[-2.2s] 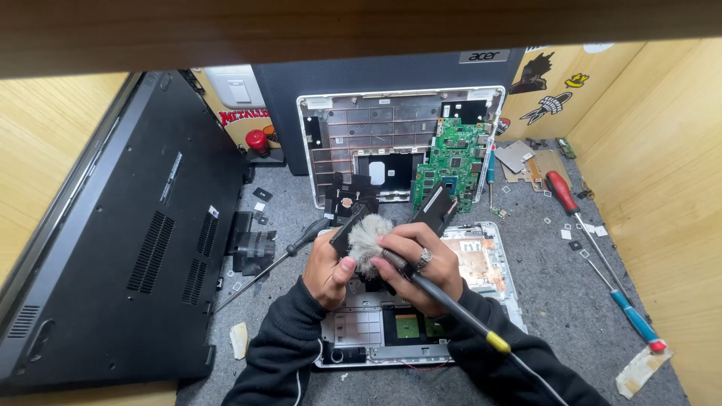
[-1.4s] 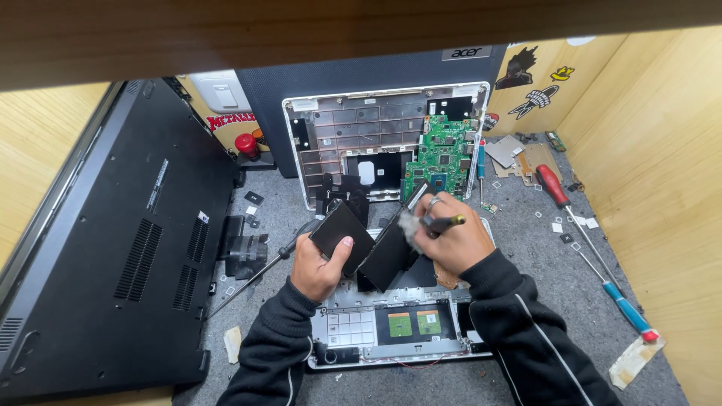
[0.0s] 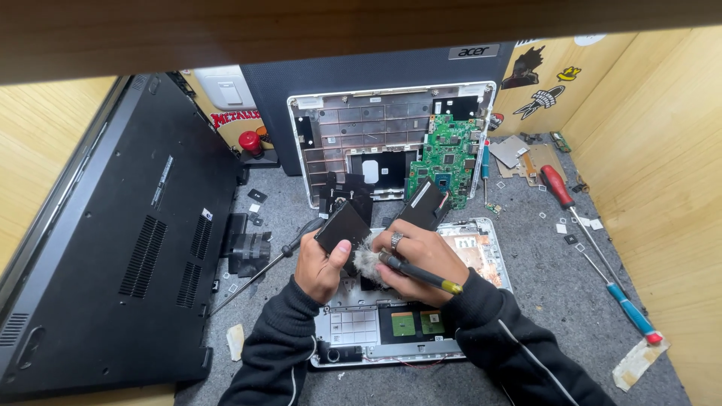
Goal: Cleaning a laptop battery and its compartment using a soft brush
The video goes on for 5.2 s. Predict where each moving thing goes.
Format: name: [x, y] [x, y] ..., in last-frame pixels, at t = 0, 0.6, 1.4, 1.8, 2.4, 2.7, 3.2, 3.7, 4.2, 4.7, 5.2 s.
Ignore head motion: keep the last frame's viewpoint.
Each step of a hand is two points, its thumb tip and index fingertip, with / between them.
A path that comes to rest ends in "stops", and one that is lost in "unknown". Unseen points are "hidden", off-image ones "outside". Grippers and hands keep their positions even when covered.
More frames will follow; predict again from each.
soft brush with black and yellow handle: [404, 268] [448, 214] [414, 276] [408, 278] [448, 216] [415, 255] [417, 278] [409, 276] [444, 216] [412, 272] [412, 275]
left hand: [345, 240]/[340, 256] [349, 236]/[340, 260] [346, 264]/[366, 208] [326, 239]/[356, 204] [335, 235]/[354, 210] [333, 236]/[353, 211] [371, 283]/[377, 214] [352, 260]/[368, 236] [353, 256]/[362, 224] [351, 262]/[365, 210] [353, 272]/[363, 216]
right hand: [380, 262]/[377, 252] [430, 209]/[435, 200] [366, 256]/[377, 244] [379, 267]/[386, 259] [429, 213]/[440, 210] [397, 259]/[405, 251] [367, 260]/[380, 248] [396, 274]/[399, 261] [428, 219]/[438, 216] [375, 261]/[380, 253] [384, 276]/[386, 266]

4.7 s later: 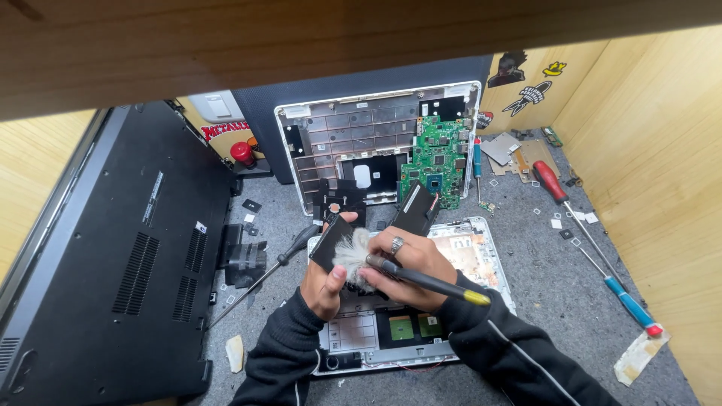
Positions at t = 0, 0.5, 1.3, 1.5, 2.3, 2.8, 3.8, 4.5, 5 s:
black laptop battery: [377, 244] [375, 243] [377, 251] [375, 244] [374, 243] [366, 248] [366, 246] [352, 250] [332, 233]
soft brush with black and yellow handle: [404, 274] [405, 278] [433, 228] [405, 271] [408, 261] [434, 217] [423, 219] [406, 234] [350, 327]
left hand: [342, 267]/[355, 215] [346, 277]/[354, 221] [348, 270]/[358, 232] [346, 268]/[352, 221] [343, 268]/[353, 226] [335, 235]/[345, 224] [343, 232]/[341, 236] [298, 217]/[332, 218] [262, 213]/[300, 207]
right hand: [367, 266]/[372, 257] [377, 280]/[379, 270] [409, 235]/[416, 228] [382, 277]/[390, 270] [394, 269]/[399, 262] [411, 229]/[422, 221] [402, 227]/[410, 219] [381, 242]/[391, 241] [355, 342]/[352, 331]

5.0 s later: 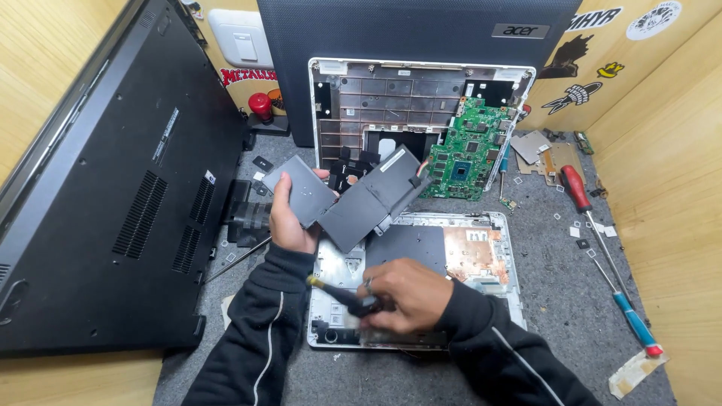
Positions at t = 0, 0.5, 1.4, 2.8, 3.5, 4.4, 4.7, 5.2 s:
soft brush with black and yellow handle: [359, 304] [372, 263] [378, 255] [397, 241] [437, 216] [394, 262] [435, 201] [422, 268]
right hand: [363, 321]/[360, 309] [373, 277]/[375, 267] [377, 266]/[371, 251] [406, 269]/[418, 263] [429, 238]/[446, 233] [394, 276]/[404, 270] [418, 212]/[418, 205] [406, 268]/[403, 267]

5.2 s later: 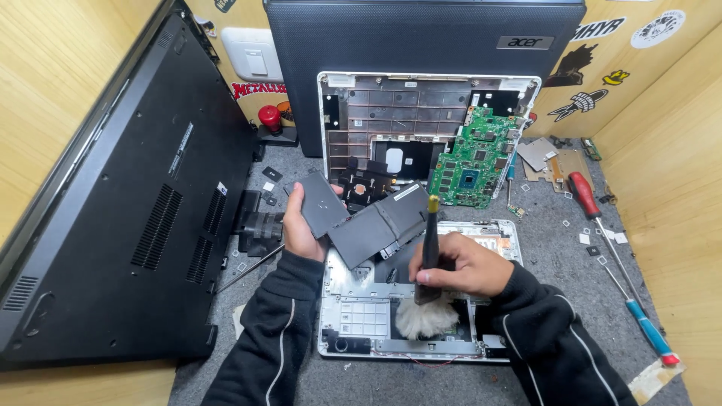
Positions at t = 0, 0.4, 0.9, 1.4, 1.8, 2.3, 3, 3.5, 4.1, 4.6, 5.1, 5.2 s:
soft brush with black and yellow handle: [429, 276] [487, 268] [514, 226] [475, 271] [466, 242] [469, 254] [478, 265] [461, 271] [502, 239] [447, 289] [466, 267] [454, 286]
right hand: [413, 277]/[410, 275] [511, 218]/[493, 218] [534, 190]/[533, 195] [468, 247]/[469, 258] [446, 252]/[448, 242] [465, 243]/[457, 248] [467, 241]/[458, 242] [436, 275]/[432, 278] [493, 220]/[484, 235] [433, 280]/[421, 294] [441, 260]/[443, 274] [431, 276]/[432, 295]

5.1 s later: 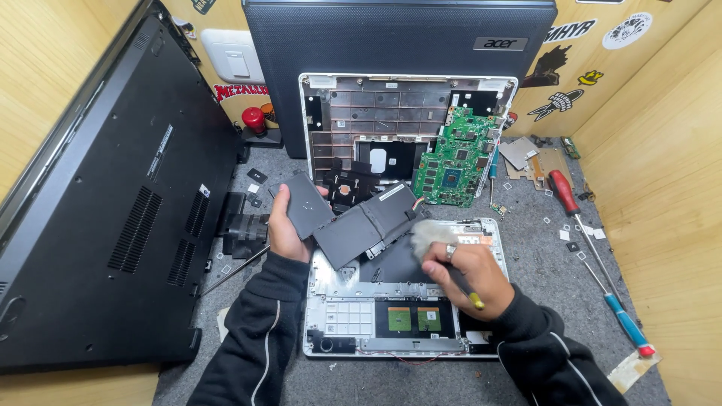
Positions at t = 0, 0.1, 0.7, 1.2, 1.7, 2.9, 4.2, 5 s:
soft brush with black and yellow handle: [450, 264] [437, 282] [455, 255] [472, 242] [429, 289] [453, 257] [452, 260] [444, 272]
right hand: [425, 258]/[428, 272] [415, 273]/[416, 292] [431, 251]/[434, 264] [456, 233]/[455, 248] [411, 280]/[408, 297] [431, 252]/[428, 262] [429, 252]/[429, 268] [421, 264]/[420, 277]

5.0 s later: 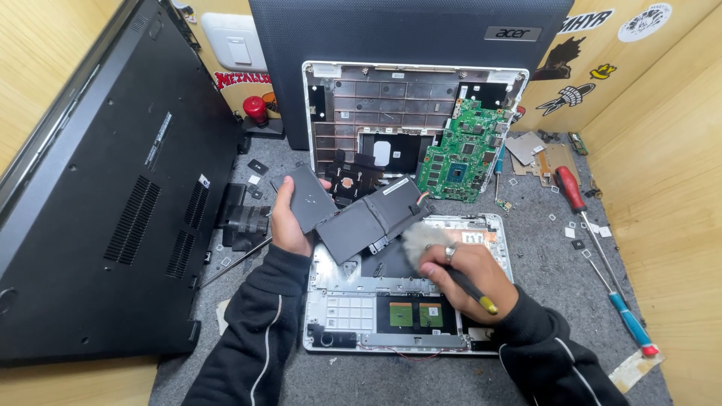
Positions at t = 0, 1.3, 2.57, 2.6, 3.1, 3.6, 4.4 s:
soft brush with black and yellow handle: [447, 268] [447, 270] [440, 279] [441, 277] [476, 244] [438, 284] [467, 254]
right hand: [424, 260]/[422, 272] [426, 264]/[422, 280] [416, 277]/[414, 288] [416, 275]/[414, 288] [459, 231]/[451, 244] [421, 280]/[415, 294] [448, 242]/[443, 257]

